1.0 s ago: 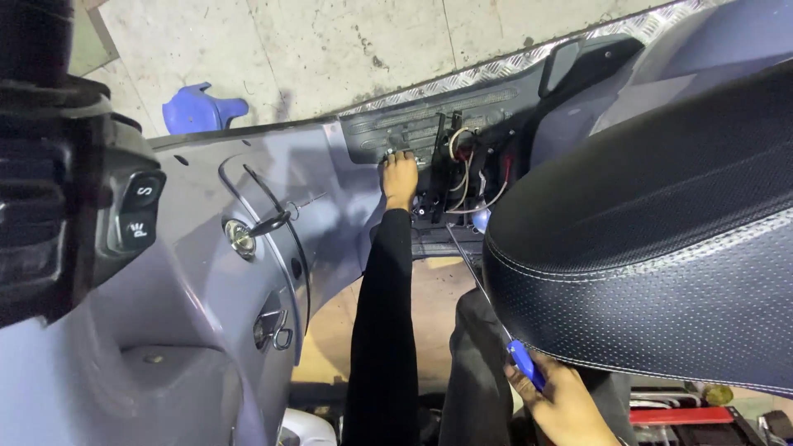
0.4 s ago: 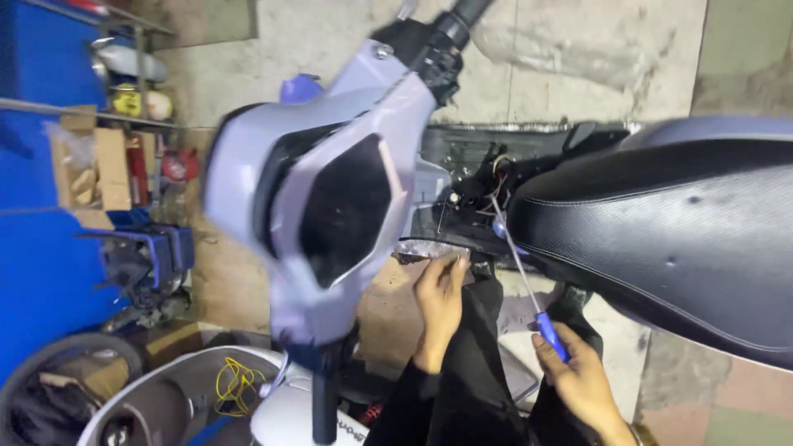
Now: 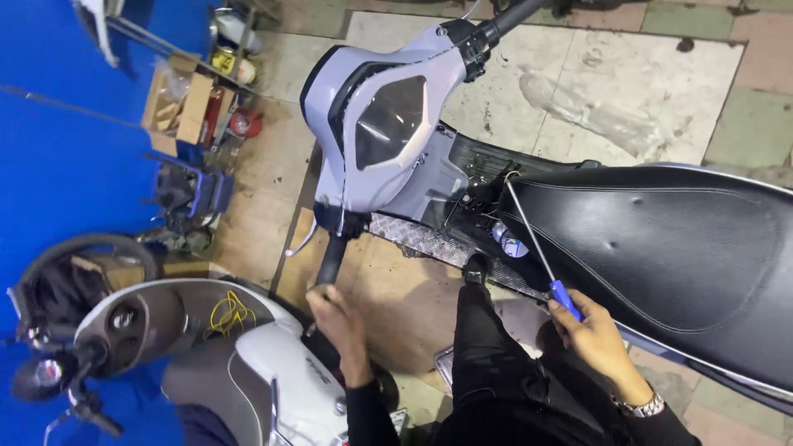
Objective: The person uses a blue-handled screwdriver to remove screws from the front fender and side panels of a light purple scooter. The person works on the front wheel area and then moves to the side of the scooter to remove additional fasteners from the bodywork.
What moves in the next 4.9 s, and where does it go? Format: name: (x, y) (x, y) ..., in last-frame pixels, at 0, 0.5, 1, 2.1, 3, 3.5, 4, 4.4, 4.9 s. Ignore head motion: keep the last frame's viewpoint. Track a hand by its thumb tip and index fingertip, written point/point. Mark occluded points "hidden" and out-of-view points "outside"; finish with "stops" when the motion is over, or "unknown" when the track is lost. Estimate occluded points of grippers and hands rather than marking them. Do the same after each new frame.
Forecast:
blue-handled screwdriver: (548, 270) (611, 286) (607, 252) (488, 145) (459, 146) (465, 140) (461, 140) stops
light purple scooter handlebar with display: (384, 124) (363, 161) (372, 154) stops
left hand: (329, 287)/(329, 289) (490, 316)/(484, 318) (503, 167)/(510, 165) (441, 133)/(452, 132) (445, 142)/(447, 139) (453, 136)/(450, 146) (461, 133)/(466, 142) (455, 130)/(460, 137) (452, 132)/(454, 137)
right hand: (550, 304)/(548, 308) (630, 323)/(621, 322) (651, 281)/(632, 270) (517, 156)/(512, 165) (485, 151)/(483, 160) (497, 150)/(494, 128) (528, 132)/(502, 152) (517, 138)/(500, 143) (512, 140)/(498, 140)

